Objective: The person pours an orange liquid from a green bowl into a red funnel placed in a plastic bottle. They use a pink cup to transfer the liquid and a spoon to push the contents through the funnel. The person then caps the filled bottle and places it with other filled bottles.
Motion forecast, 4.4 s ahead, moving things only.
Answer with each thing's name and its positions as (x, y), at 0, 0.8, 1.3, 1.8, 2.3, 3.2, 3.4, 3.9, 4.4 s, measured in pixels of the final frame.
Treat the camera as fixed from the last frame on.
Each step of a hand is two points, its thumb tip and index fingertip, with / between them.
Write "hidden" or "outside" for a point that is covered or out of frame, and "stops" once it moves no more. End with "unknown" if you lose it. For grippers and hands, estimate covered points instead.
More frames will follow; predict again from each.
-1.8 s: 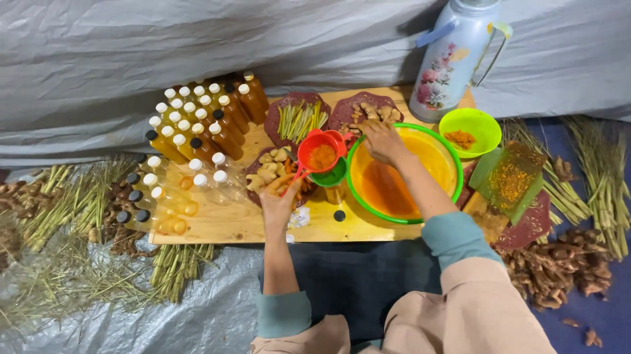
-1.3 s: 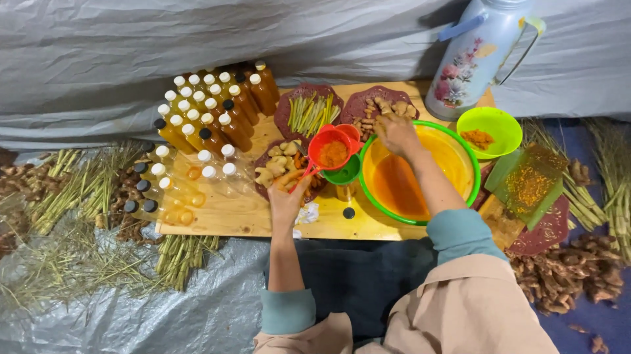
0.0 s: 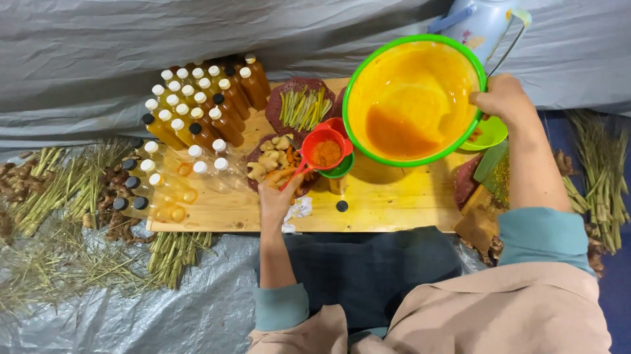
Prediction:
large green-rimmed bowl: (414, 100) (371, 71) (368, 72) (367, 72) (363, 73) (358, 73) stops
right hand: (476, 99)/(486, 103) (421, 80)/(425, 76) (416, 85)/(417, 73) (413, 83)/(418, 66) (409, 83)/(415, 64) (402, 82)/(409, 58) (400, 83)/(406, 57) (395, 85)/(404, 57) (396, 86)/(404, 59)

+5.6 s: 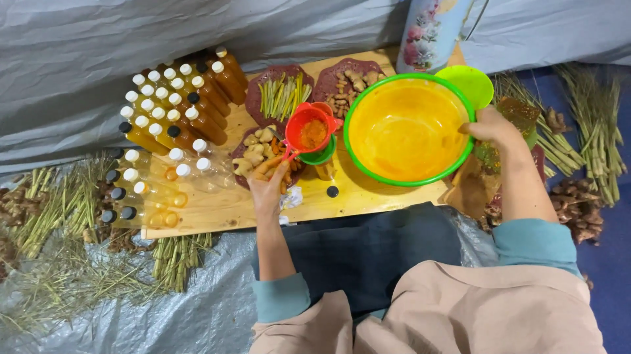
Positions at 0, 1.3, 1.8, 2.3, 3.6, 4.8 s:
large green-rimmed bowl: (409, 130) (407, 145) stops
pink plastic cup: (321, 111) (321, 111) (320, 99) (344, 78) (339, 98) (307, 117)
right hand: (465, 131)/(467, 118) (337, 127)/(346, 124) (344, 113)/(350, 112) (371, 87)/(378, 85) (370, 113)/(373, 110) (339, 127)/(346, 128)

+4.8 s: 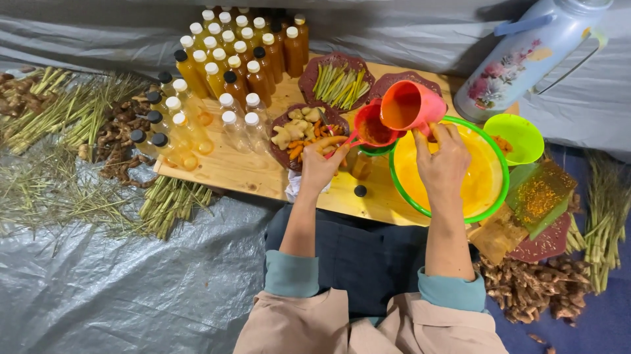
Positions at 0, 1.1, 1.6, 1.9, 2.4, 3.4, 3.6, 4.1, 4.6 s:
pink plastic cup: (412, 106) (427, 102) (449, 125) (421, 142) (428, 115) (411, 109) (410, 109) (405, 106) (438, 110)
right hand: (416, 129)/(421, 132) (437, 121)/(438, 124) (469, 133)/(457, 143) (437, 147)/(429, 155) (442, 130)/(433, 139) (414, 129)/(418, 138) (412, 130)/(417, 137) (414, 126)/(418, 134) (461, 122)/(450, 134)

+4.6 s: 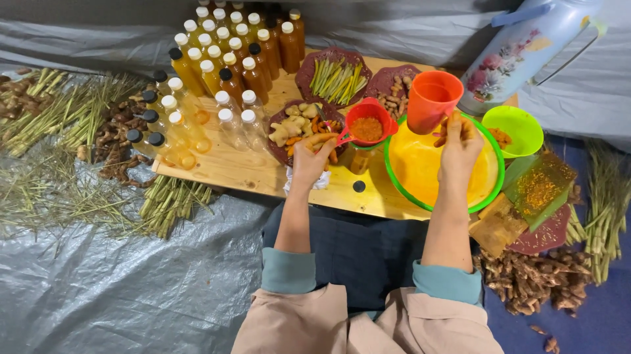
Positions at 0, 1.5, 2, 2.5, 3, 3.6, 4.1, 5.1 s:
pink plastic cup: (433, 101) (420, 100) (407, 105) (407, 104) (410, 98) (422, 96) (414, 100) (410, 99)
right hand: (457, 113)/(446, 125) (430, 124)/(433, 130) (407, 129)/(410, 134) (404, 128)/(407, 131) (422, 121)/(422, 130) (431, 119)/(432, 127) (415, 126)/(418, 130) (412, 124)/(413, 129)

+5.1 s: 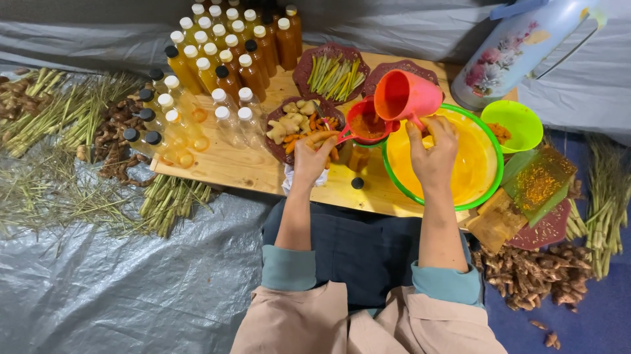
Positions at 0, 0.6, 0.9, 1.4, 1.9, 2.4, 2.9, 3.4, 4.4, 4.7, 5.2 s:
pink plastic cup: (407, 96) (435, 89) (449, 89) (436, 88) (407, 98) (406, 98) (415, 90) (417, 89) (404, 96) stops
right hand: (409, 121)/(411, 126) (447, 114)/(443, 118) (459, 112)/(455, 115) (444, 114)/(444, 117) (406, 124)/(410, 129) (402, 125)/(405, 128) (427, 117)/(423, 122) (429, 117)/(426, 120) (399, 127)/(401, 128) stops

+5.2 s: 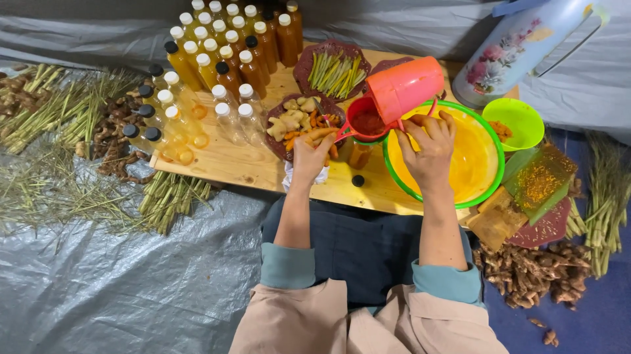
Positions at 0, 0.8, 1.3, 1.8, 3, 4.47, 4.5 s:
pink plastic cup: (405, 88) (406, 88) (404, 92) (429, 73) (359, 84) stops
metal spoon: (324, 117) (324, 117) (324, 117) (324, 117) (324, 117) (371, 49) (376, 49)
right hand: (397, 126)/(400, 124) (398, 126)/(400, 123) (401, 128)/(404, 127) (441, 98)/(433, 103) (381, 101)/(383, 101) (368, 62)/(367, 37) (375, 62)/(377, 31)

